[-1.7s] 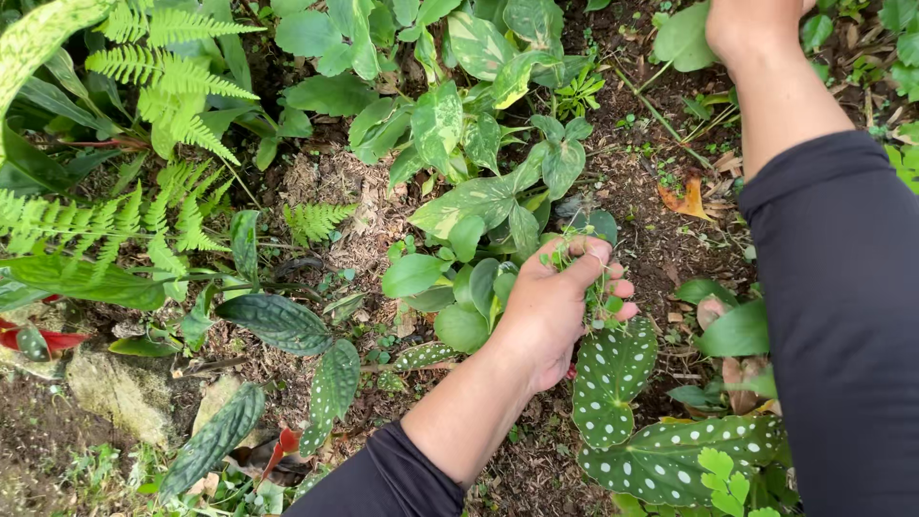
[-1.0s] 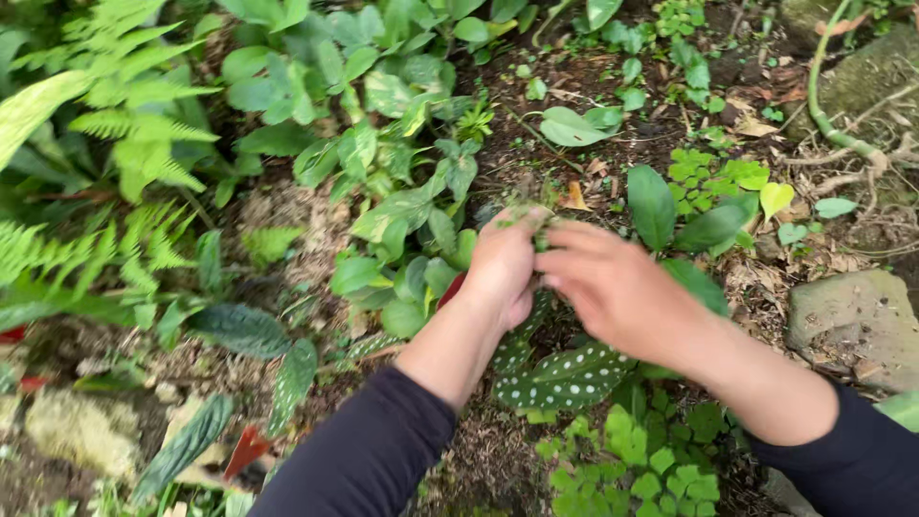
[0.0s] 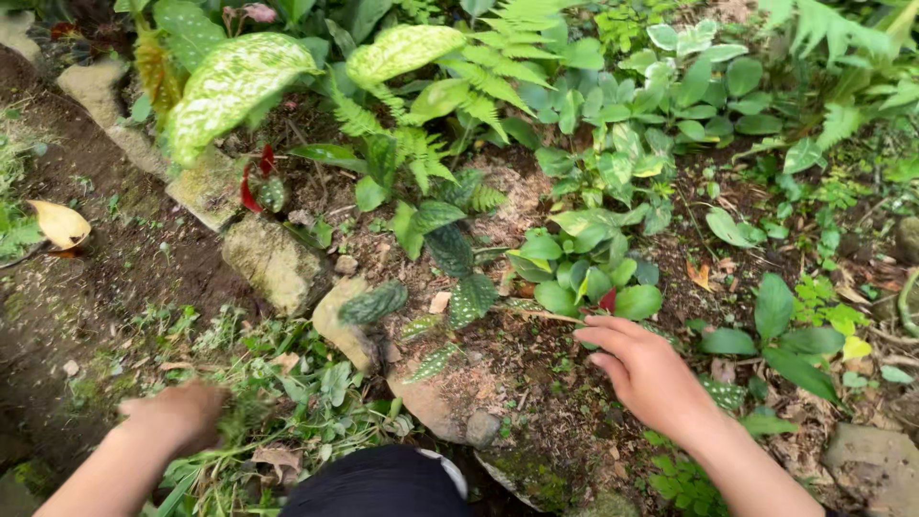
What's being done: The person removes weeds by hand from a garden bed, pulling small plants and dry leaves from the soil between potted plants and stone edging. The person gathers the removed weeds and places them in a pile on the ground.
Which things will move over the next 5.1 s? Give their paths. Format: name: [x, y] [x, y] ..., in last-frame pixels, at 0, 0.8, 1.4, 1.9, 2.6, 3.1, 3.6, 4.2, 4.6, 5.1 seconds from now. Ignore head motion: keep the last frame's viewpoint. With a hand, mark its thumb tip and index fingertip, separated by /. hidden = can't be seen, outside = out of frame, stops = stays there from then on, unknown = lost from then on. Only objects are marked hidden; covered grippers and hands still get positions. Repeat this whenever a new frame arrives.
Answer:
leafy green weed sprigs: hidden hidden hidden hidden hidden hidden hidden [591, 52] outside [531, 116]
left hand: [211, 427]/[230, 398] [362, 249]/[358, 236] [349, 265]/[341, 236] [321, 263]/[312, 237] [336, 281]/[329, 250] [339, 276]/[326, 244] [325, 317]/[301, 284] [381, 264]/[359, 233] [454, 217]/[445, 186] [503, 183]/[497, 117]
right hand: [598, 362]/[582, 336] [601, 275]/[599, 263] [598, 316]/[598, 305] [659, 325]/[659, 316] [745, 258]/[748, 244] [620, 87]/[620, 76] [561, 50]/[557, 4] [607, 27]/[603, 13] outside [538, 156]/[499, 143]

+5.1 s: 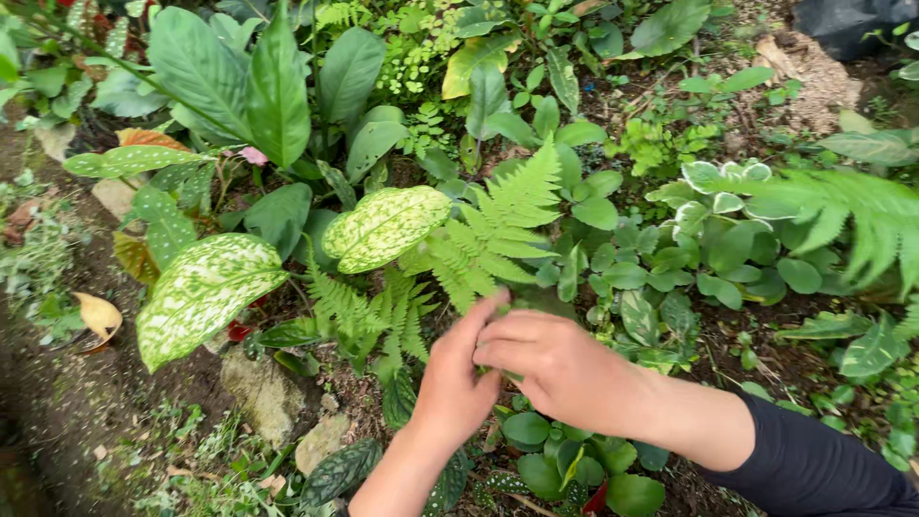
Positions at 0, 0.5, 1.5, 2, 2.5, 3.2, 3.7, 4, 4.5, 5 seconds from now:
leafy green weed sprigs: [526, 303] [352, 416] [378, 440] [462, 426] [388, 424] [468, 395] [453, 417] [460, 423] [493, 425] [416, 431]
left hand: [492, 364]/[488, 296] [363, 431]/[378, 419] [402, 452]/[414, 451] [478, 437]/[482, 416] [421, 433]/[439, 435] [488, 414]/[492, 399] [467, 438]/[477, 423] [475, 440]/[483, 427] [532, 487]/[517, 443] [414, 459]/[422, 456]
right hand: [526, 360]/[479, 351] [559, 145]/[555, 133] [536, 432]/[528, 412] [530, 405]/[518, 394] [514, 398]/[520, 382] [510, 412]/[493, 400] [568, 423]/[573, 392] [559, 393]/[557, 386] [512, 473]/[501, 467] [546, 410]/[551, 406]

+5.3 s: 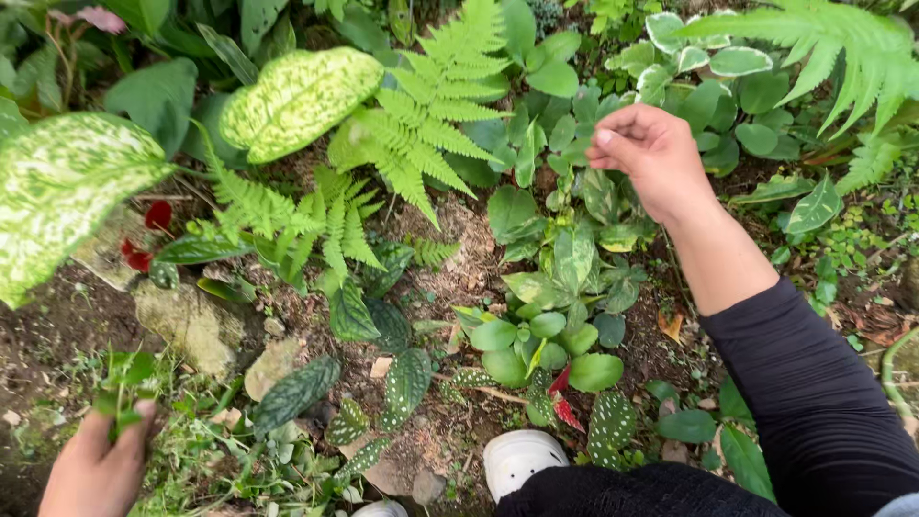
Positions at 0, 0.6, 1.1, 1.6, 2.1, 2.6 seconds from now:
small weed with brown roots: hidden hidden hidden hidden [611, 65] [461, 211]
left hand: [167, 406]/[153, 412] [229, 404]/[196, 364] [237, 393]/[235, 352] [293, 382]/[270, 337] [306, 372]/[285, 331] [476, 226]/[463, 170]
right hand: [600, 134]/[597, 130] [532, 88]/[528, 53] [604, 75]/[595, 66] [577, 117]/[587, 91] [632, 68]/[635, 65] [486, 206]/[482, 191]

